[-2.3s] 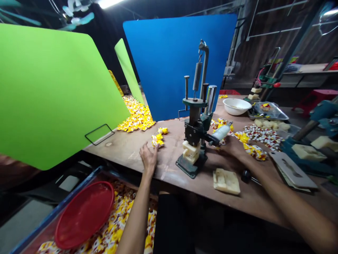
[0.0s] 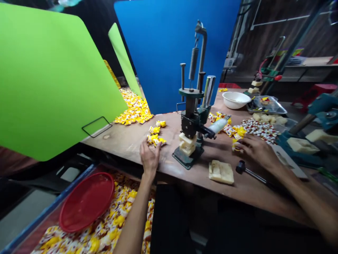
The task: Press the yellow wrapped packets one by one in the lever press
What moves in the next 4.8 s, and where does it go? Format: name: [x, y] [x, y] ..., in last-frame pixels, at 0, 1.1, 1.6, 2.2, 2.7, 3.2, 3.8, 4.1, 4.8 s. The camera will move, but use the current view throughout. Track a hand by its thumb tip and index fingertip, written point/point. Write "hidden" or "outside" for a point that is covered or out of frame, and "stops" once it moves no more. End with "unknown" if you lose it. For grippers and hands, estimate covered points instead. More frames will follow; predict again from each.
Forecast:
press lever with white sleeve: [218, 126] [218, 125] [197, 138] [218, 125] [218, 125] [218, 125] [215, 118] [218, 117] [206, 129]
yellow and white toy packet: hidden [184, 148] [174, 141] [163, 134] stops
yellow and white toy packet: hidden hidden hidden [249, 141] [197, 157] [184, 146] stops
left hand: [162, 144]/[153, 141] [193, 152]/[177, 142] [179, 156]/[180, 160] [169, 136]/[162, 132] [196, 172]/[182, 156] [186, 151]/[182, 146] [190, 150]/[180, 138] [189, 149]/[179, 142] [190, 151]/[179, 145]

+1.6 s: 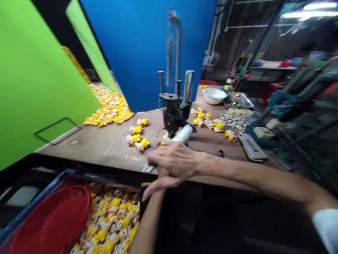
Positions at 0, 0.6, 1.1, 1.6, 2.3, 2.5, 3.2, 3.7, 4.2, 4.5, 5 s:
press lever with white sleeve: [182, 135] [201, 122] [201, 122] [201, 122] [198, 114] [201, 114] [190, 124] [185, 142] [202, 121] stops
yellow and white toy packet: [159, 140] [147, 133] stops
yellow and white toy packet: hidden [228, 135] [182, 155] [169, 145] [168, 144] [166, 146] [167, 145] [167, 146] [167, 148] [175, 162] [186, 165]
left hand: [164, 155]/[166, 159] [154, 135]/[146, 132] [182, 169]/[168, 155] [171, 149]/[167, 145] [175, 148]/[165, 136] [174, 147]/[164, 141] [175, 149]/[164, 144] [166, 146]/[169, 150] [168, 149]/[160, 148] [169, 164]/[167, 160] [185, 173]/[181, 161]
right hand: [179, 117]/[166, 145] [224, 137]/[225, 135] [185, 158]/[187, 148] [198, 147]/[198, 146] [222, 48]/[207, 80] [233, 62]/[218, 83] [180, 60]/[182, 114] [150, 176]/[161, 176] [214, 106]/[212, 114] [185, 171]/[181, 154] [190, 169]/[186, 160]

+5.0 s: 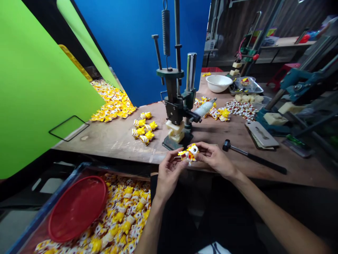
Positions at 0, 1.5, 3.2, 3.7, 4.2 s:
yellow and white toy packet: [189, 153] [189, 153] [195, 142] [194, 142] [202, 143]
left hand: [188, 161]/[184, 150] [186, 156]/[182, 158] [200, 148]/[188, 145] [201, 147]/[187, 139] [205, 143]/[197, 135]
right hand: [193, 157]/[189, 148] [197, 145]/[195, 144] [246, 102]/[250, 99] unknown

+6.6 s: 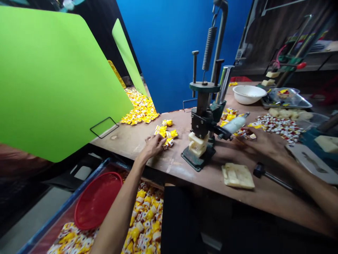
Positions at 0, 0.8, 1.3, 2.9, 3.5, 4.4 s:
press lever with white sleeve: [234, 125] [234, 125] [234, 125] [214, 141] [235, 124] [235, 124]
yellow and white toy packet: hidden [207, 176] [191, 149] hidden [172, 150] [164, 146]
yellow and white toy packet: hidden [259, 132] [259, 132] [259, 132] [258, 131] [192, 151]
left hand: [166, 140]/[164, 141] [201, 172]/[206, 168] [194, 155]/[185, 149] [193, 147]/[194, 145] [171, 148]/[168, 152] [195, 159]/[185, 147]

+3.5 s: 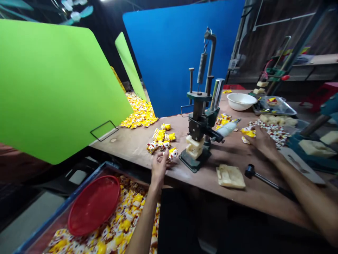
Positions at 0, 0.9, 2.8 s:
yellow and white toy packet: [170, 152] [162, 149] hidden
yellow and white toy packet: [248, 135] [189, 153] [163, 145]
yellow and white toy packet: hidden [249, 131] [238, 139]
left hand: [169, 150]/[166, 154] [191, 161]/[182, 150] [167, 144]/[159, 144]
right hand: [245, 136]/[249, 130] [213, 155]/[212, 156] [237, 145]/[235, 134]

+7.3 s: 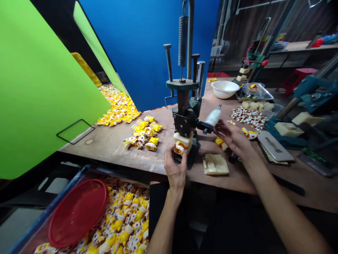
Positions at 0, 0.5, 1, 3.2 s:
press lever with white sleeve: [213, 118] [196, 146] [211, 120] [211, 120]
yellow and white toy packet: [180, 147] [171, 150] [162, 153] hidden
yellow and white toy packet: [221, 143] [221, 143] [223, 145] [167, 148]
right hand: [221, 117]/[218, 122] [172, 176]/[175, 169] [219, 128]/[218, 127] [225, 121]/[229, 119]

